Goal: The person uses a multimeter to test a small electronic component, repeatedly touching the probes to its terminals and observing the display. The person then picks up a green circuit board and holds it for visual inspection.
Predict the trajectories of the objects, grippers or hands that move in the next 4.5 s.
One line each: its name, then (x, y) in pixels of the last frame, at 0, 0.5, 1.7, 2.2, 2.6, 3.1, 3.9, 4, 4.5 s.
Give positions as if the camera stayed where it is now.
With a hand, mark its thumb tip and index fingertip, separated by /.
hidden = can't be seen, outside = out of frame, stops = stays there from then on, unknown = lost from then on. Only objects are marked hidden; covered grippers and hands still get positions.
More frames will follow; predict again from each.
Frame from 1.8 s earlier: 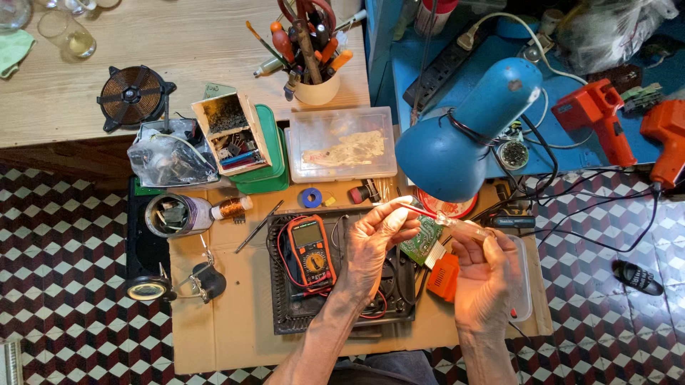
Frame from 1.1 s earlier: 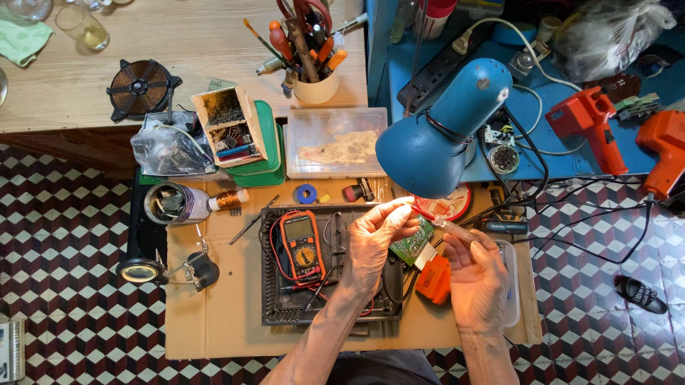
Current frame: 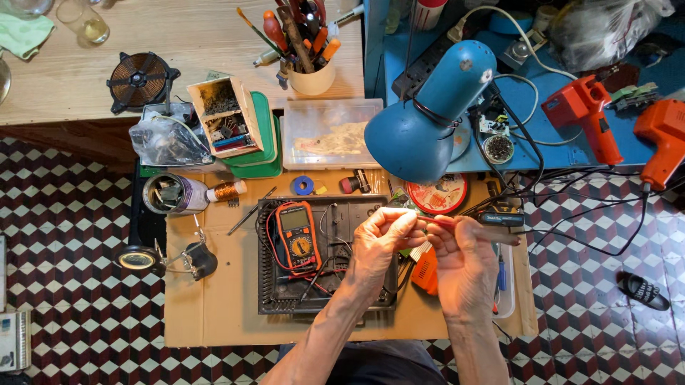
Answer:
tester screwdriver with clear handle and red shaft: (477, 232) (479, 216) (454, 224) (461, 225) (467, 221) (467, 224) (466, 228) stops
tiny electronic component: (417, 215) (400, 198) (396, 200) (398, 204) (401, 203) (402, 203) (403, 206) (404, 208) (404, 214)
left hand: (407, 218)/(414, 215) (380, 204)/(389, 198) (384, 204)/(390, 194) (383, 206)/(392, 197) (386, 206)/(395, 196) (388, 207)/(396, 196) (388, 210)/(398, 201) (388, 211)/(398, 203) (389, 216)/(400, 208)
right hand: (467, 227)/(460, 222) (452, 209)/(456, 198) (427, 223)/(432, 207) (439, 218)/(433, 210) (446, 215)/(443, 203) (444, 219)/(449, 207) (442, 231)/(446, 215) (442, 231)/(445, 217) (445, 235)/(446, 221)

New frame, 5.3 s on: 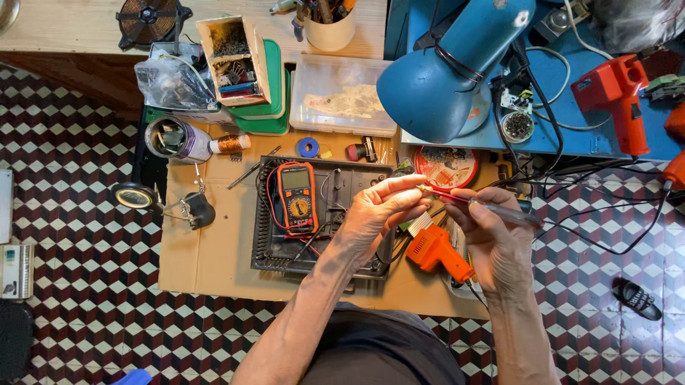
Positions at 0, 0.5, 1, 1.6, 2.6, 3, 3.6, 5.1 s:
tester screwdriver with clear handle and red shaft: (490, 210) (484, 223) (362, 243) hidden hidden hidden hidden hidden
tiny electronic component: (424, 186) (400, 196) (284, 230) hidden hidden hidden hidden hidden
left hand: (412, 195)/(422, 178) (386, 202)/(392, 194) (274, 229)/(278, 224) (257, 246)/(263, 245) (262, 260)/(268, 261) (261, 262)/(268, 258) (271, 273)/(277, 267) (278, 282)/(282, 277)
right hand: (476, 207)/(482, 193) (480, 216)/(472, 212) (357, 259)/(361, 259) (326, 219)/(332, 214) (318, 201)/(328, 209) (318, 205)/(326, 206) (310, 207)/(312, 201) (312, 209)/(311, 201)

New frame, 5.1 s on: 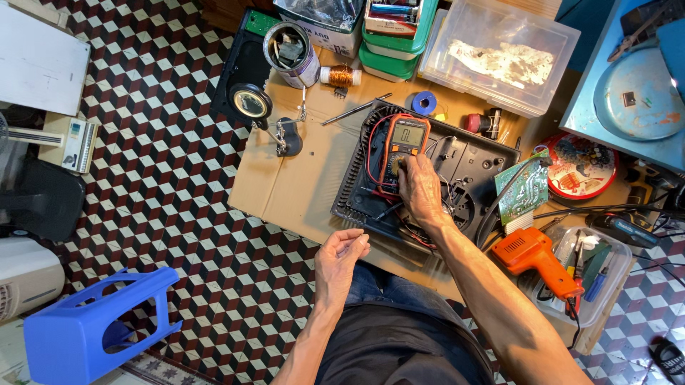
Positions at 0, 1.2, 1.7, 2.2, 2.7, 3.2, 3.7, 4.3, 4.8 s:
right hand: (402, 172)/(405, 164) (444, 216)/(447, 207) (439, 218)/(445, 205) (403, 212)/(400, 200) (402, 213)/(399, 203) (396, 214)/(395, 206) (398, 170)/(409, 170) (401, 164)/(410, 170) (399, 224)/(402, 220)

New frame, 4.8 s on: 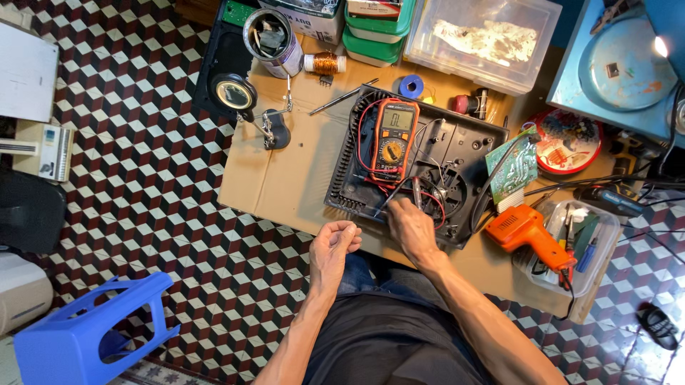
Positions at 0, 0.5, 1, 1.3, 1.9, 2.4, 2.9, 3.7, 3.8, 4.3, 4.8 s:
tester screwdriver with clear handle and red shaft: (416, 190) (416, 190) (416, 190) (416, 190) (430, 177) (450, 157) (450, 157) (450, 157) (450, 157) hidden hidden
tiny electronic component: hidden hidden hidden hidden hidden hidden hidden hidden hidden (483, 171) (470, 165)
red multimeter probe: (393, 203) (393, 203) (393, 203) (393, 203) (393, 203) (393, 203) (416, 214) (469, 238) (483, 241) (544, 251) (525, 207)
black multimeter probe: (385, 202) (385, 202) (385, 202) (385, 202) (385, 202) (385, 202) (414, 207) (470, 216) (474, 218) (504, 239) (486, 212)
left hand: (351, 227)/(353, 226) (337, 233)/(339, 232) (339, 224)/(343, 223) (341, 221)/(343, 220) (338, 221)/(341, 221) (328, 216)/(331, 217) (370, 200)/(372, 197) (363, 198)/(363, 195) (364, 194)/(364, 190) (463, 166)/(481, 161) (458, 165)/(470, 160)
right hand: (390, 212)/(392, 208) (388, 218)/(387, 204) (401, 221)/(399, 201) (437, 228)/(447, 217) (427, 190)/(427, 190) (432, 211)/(450, 209) (386, 209)/(384, 211) (459, 214)/(441, 207) (482, 226)/(452, 216) (529, 222)/(514, 200) (503, 202)/(490, 172)

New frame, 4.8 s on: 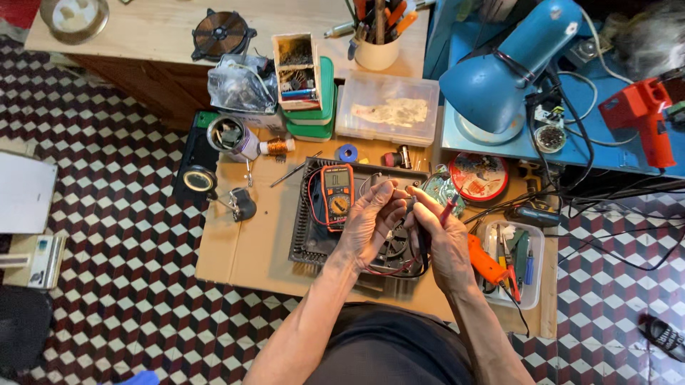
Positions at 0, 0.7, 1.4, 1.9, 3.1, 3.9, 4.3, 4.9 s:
tiny electronic component: (395, 187) (397, 186) (397, 187) (398, 188) (400, 193) (400, 200) (399, 218) (404, 209)
red multimeter probe: (446, 212) (434, 209) (434, 207) (434, 208) (428, 208) (443, 203) (430, 216) (442, 208)
black multimeter probe: (417, 221) (406, 216) (407, 218) (408, 220) (403, 226) (411, 218) (413, 216) (415, 213)
left hand: (385, 189)/(395, 184) (385, 190)/(390, 179) (384, 191)/(390, 181) (384, 193)/(390, 182) (390, 197)/(388, 180) (390, 200)/(387, 185) (397, 220)/(393, 199) (394, 212)/(401, 214)
right hand: (422, 209)/(413, 190) (406, 203)/(402, 187) (408, 202)/(403, 187) (408, 204)/(403, 188) (403, 202)/(397, 191) (419, 200)/(414, 196) (405, 216)/(402, 215) (424, 201)/(422, 210)

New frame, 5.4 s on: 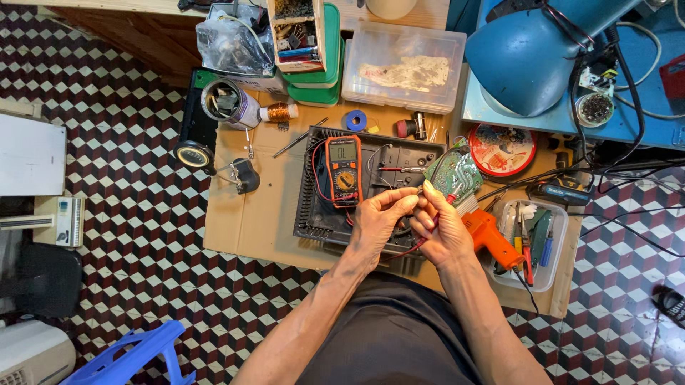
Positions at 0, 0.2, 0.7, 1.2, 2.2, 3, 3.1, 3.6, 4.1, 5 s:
tiny electronic component: (420, 195) (418, 195) (414, 192) (402, 191) stops
left hand: (411, 199)/(416, 192) (411, 199)/(416, 193) (406, 195)/(409, 192) (394, 194)/(398, 190) stops
right hand: (430, 185)/(429, 194) (429, 186)/(428, 193) (429, 183)/(421, 189) (425, 197)/(418, 184) (407, 202)/(403, 188) stops

